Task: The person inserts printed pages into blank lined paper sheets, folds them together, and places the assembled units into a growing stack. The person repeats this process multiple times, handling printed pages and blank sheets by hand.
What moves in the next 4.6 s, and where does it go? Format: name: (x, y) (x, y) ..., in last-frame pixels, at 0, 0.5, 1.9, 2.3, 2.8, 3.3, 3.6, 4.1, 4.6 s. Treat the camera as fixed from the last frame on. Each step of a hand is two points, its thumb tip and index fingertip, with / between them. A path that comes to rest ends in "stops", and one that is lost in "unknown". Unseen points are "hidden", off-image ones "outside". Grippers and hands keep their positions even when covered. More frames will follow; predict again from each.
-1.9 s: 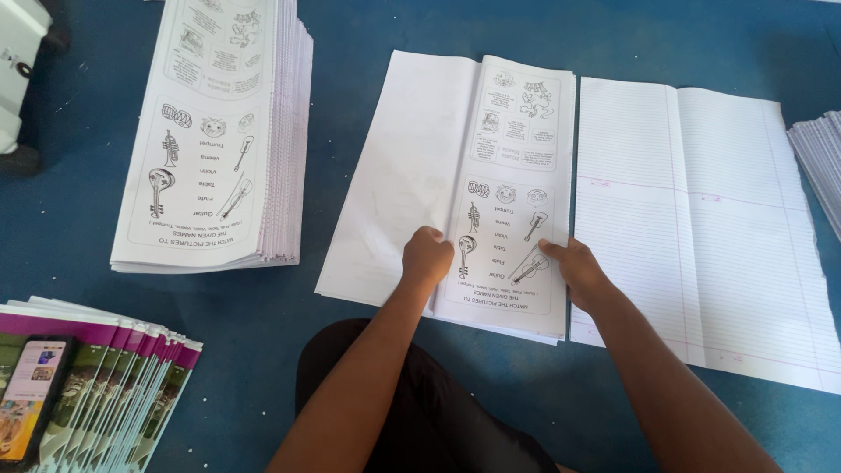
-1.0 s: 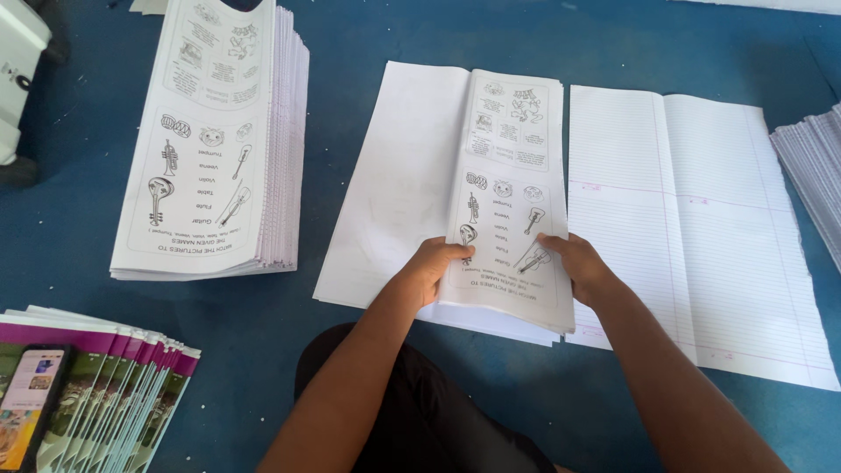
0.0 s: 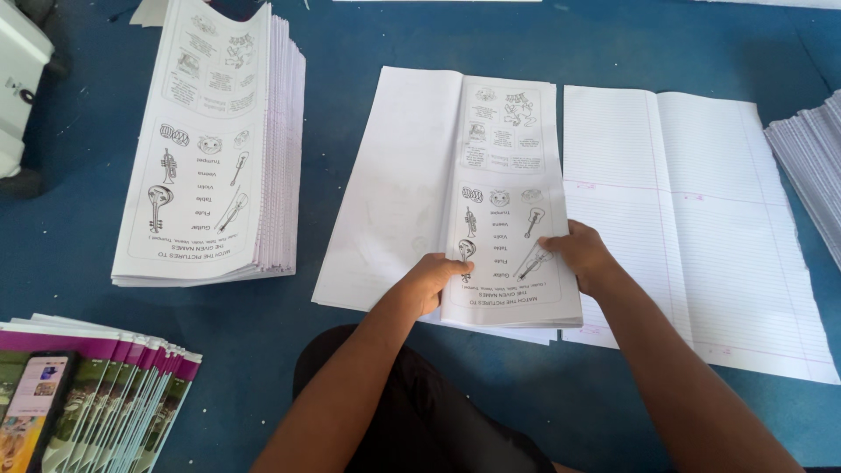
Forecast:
folded paper set with printed picture page: (510, 197) (534, 210) (556, 85) (541, 107) (541, 100) (548, 106) (549, 103) (540, 105) (511, 140)
left hand: (474, 263)/(472, 264) (477, 232)/(489, 238) (490, 133)/(496, 116) (464, 198)/(466, 188) (464, 207)/(474, 195) (472, 212)/(480, 201) (471, 213)/(478, 202) (466, 215)/(474, 206) (464, 223)/(468, 218)
right hand: (541, 239)/(542, 232) (573, 250)/(570, 240) (586, 149)/(592, 115) (566, 187)/(570, 155) (565, 187)/(570, 159) (554, 197)/(564, 168) (554, 195)/(562, 169) (552, 208)/(555, 188) (538, 221)/(541, 215)

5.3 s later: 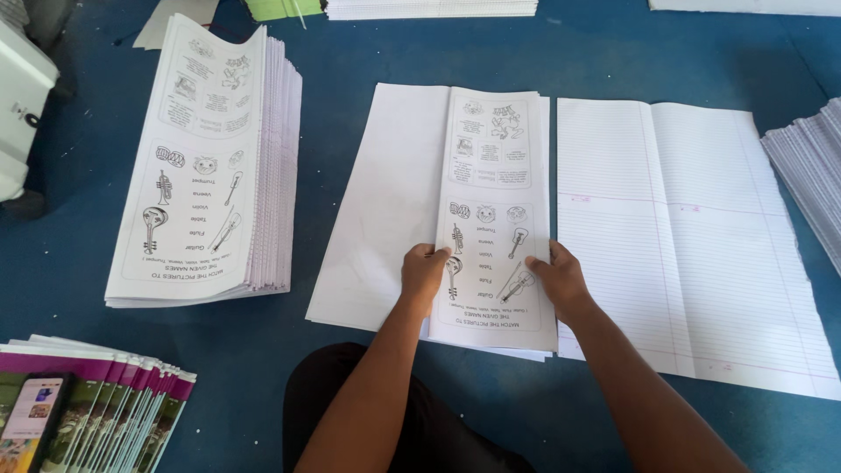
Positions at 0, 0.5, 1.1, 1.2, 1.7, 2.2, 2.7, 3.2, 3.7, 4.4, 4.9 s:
folded paper set with printed picture page: (497, 210) (497, 210) (434, 158) (404, 143) (224, 124) (195, 162) (198, 168) (205, 166) (196, 159) stops
left hand: (448, 249)/(448, 252) (459, 248)/(464, 251) (391, 202)/(395, 201) (361, 189)/(368, 187) (185, 174)/(198, 165) (156, 196)/(161, 193) (158, 205)/(125, 190) (169, 207)/(141, 205) (316, 178)/(303, 152) (509, 273)/(501, 259) (556, 313)/(554, 302)
right hand: (527, 257)/(529, 246) (534, 266)/(537, 244) (478, 224)/(483, 187) (453, 212)/(459, 173) (282, 222)/(299, 165) (245, 243)/(261, 205) (254, 244)/(263, 216) (253, 241)/(272, 226) (342, 218)/(359, 203) (557, 279)/(564, 260) (591, 346)/(603, 304)

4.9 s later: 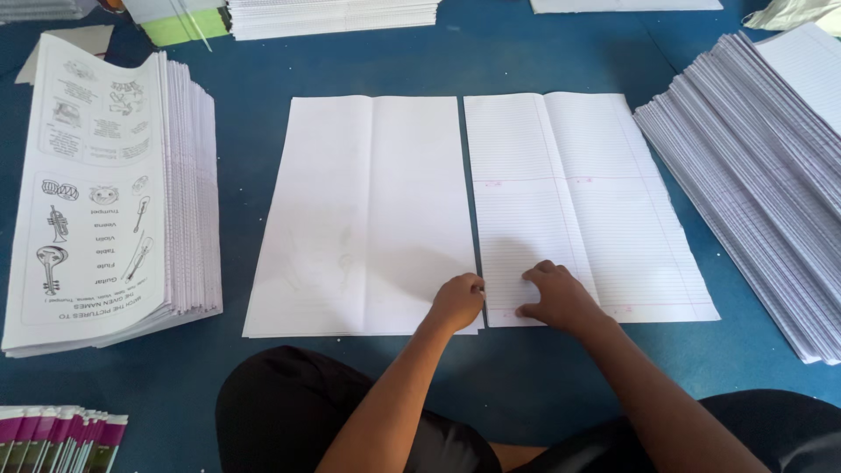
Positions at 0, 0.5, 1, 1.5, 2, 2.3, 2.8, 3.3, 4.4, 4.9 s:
folded paper set with printed picture page: (99, 191) (99, 191) (99, 191) (99, 191) (113, 191) (116, 191) (117, 196) (121, 194) (109, 193) (107, 191)
left hand: (486, 290)/(484, 281) (484, 287)/(480, 275) (428, 237)/(425, 239) (76, 152)/(76, 143) (37, 180)/(17, 170) (49, 184)/(42, 175) (56, 177)/(75, 195) (70, 190)/(53, 202) (97, 195)/(58, 168) (145, 181)/(119, 144)
right hand: (520, 315)/(526, 276) (512, 319)/(523, 283) (513, 315)/(523, 289) (398, 232)/(416, 220) (222, 211)/(257, 192) (181, 210)/(220, 198) (149, 221)/(206, 192) (164, 237)/(211, 190) (160, 238)/(210, 193) (235, 228)/(269, 195)

